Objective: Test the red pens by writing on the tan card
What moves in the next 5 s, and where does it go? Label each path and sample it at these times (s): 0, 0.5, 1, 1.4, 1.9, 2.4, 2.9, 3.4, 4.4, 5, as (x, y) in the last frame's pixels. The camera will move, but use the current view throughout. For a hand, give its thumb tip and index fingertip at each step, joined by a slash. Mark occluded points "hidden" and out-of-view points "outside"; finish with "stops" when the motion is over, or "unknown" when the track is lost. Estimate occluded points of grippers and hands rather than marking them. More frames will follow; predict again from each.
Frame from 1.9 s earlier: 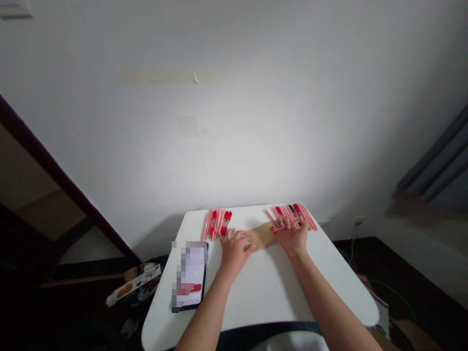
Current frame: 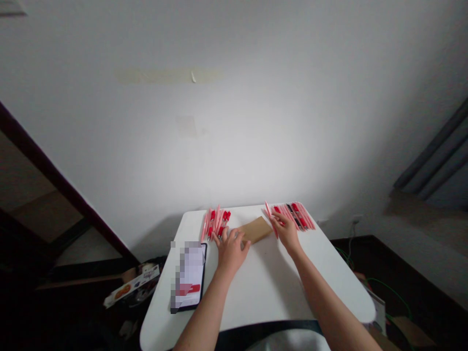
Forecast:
tan card: (254, 231) (251, 222) stops
pink-barrelled red pen: (271, 219) (273, 218) (271, 218) (262, 224) (268, 226) (284, 219) hidden hidden hidden hidden
left hand: (248, 242)/(246, 234) (242, 231)/(243, 223) (242, 225)/(242, 220) (252, 223)/(254, 217) (253, 222)/(254, 220) (273, 211)/(270, 206) (291, 215)/(292, 212) (292, 215)/(294, 211) (275, 214)/(275, 210) (281, 212)/(278, 207)
right hand: (270, 216)/(268, 214) (274, 219)/(272, 216) (272, 221)/(270, 218) (268, 227)/(264, 225) (277, 228)/(275, 229) (294, 222)/(292, 221) (304, 218)/(303, 219) (303, 219)/(303, 218) (303, 220)/(303, 220) (307, 221)/(304, 221)

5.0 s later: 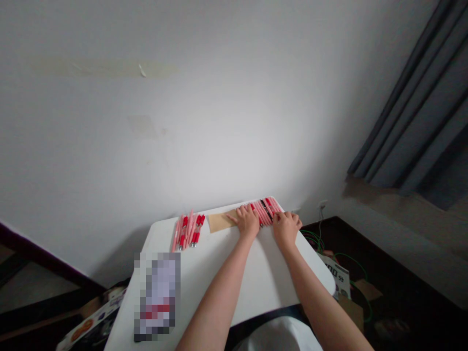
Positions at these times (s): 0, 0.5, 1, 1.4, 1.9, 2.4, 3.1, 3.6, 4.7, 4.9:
clear-barrelled red pen: (198, 229) (198, 229) (198, 229) (198, 229) (198, 229) (202, 228) (214, 228) (223, 231) (227, 229) (227, 230)
red rubber pen grip: (196, 237) (196, 237) (196, 237) hidden hidden hidden hidden hidden (224, 229) (224, 230)
left hand: (254, 210)/(252, 206) (247, 211)/(246, 207) (225, 221)/(223, 214) (214, 232)/(213, 228) (206, 234)/(202, 226) (202, 234)/(202, 230) (214, 231)/(213, 230) (223, 234)/(223, 232) stops
right hand: (278, 215)/(276, 216) (277, 216)/(275, 214) (251, 220)/(246, 217) (234, 230)/(227, 228) (236, 233)/(229, 230) (236, 233)/(231, 230) (239, 230)/(232, 226) (233, 230)/(230, 225) (242, 224)/(238, 223) (241, 224)/(237, 224)

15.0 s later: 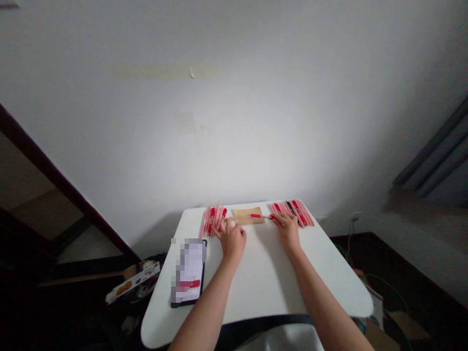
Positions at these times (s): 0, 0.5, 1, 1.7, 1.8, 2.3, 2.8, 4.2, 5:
red rubber pen grip: (255, 215) (255, 215) (254, 222) (254, 222) (255, 222) (259, 216) (261, 215) (260, 215) (252, 225)
left hand: (241, 231)/(243, 231) (242, 230)/(242, 229) (245, 226)/(245, 221) (242, 225)/(243, 224) (240, 224)/(241, 224) (227, 223)/(230, 221) (239, 227)/(240, 227) (243, 230)/(243, 230) (248, 229)/(249, 223)

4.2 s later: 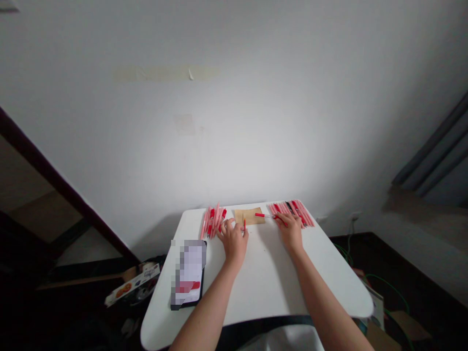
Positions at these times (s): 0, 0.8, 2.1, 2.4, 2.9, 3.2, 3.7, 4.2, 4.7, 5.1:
clear-barrelled red pen: (268, 216) (261, 224) (265, 218) (265, 218) (264, 219) (264, 219) (264, 219) (260, 225) stops
red rubber pen grip: (260, 215) (252, 226) (247, 228) (248, 230) stops
left hand: (243, 231)/(243, 231) (249, 229)/(249, 224) (249, 231)/(247, 232) (250, 234)/(247, 234) (251, 236)/(247, 234) (251, 236)/(247, 233) (251, 233)/(246, 227) (251, 229)/(252, 226) (248, 229)/(249, 228) (245, 228)/(248, 227)
right hand: (278, 217)/(274, 216) (269, 221)/(265, 221) (276, 218)/(272, 217) (276, 218)/(271, 217) (275, 218)/(271, 217) (275, 218)/(271, 217) (275, 218)/(271, 218) (268, 224)/(264, 224) stops

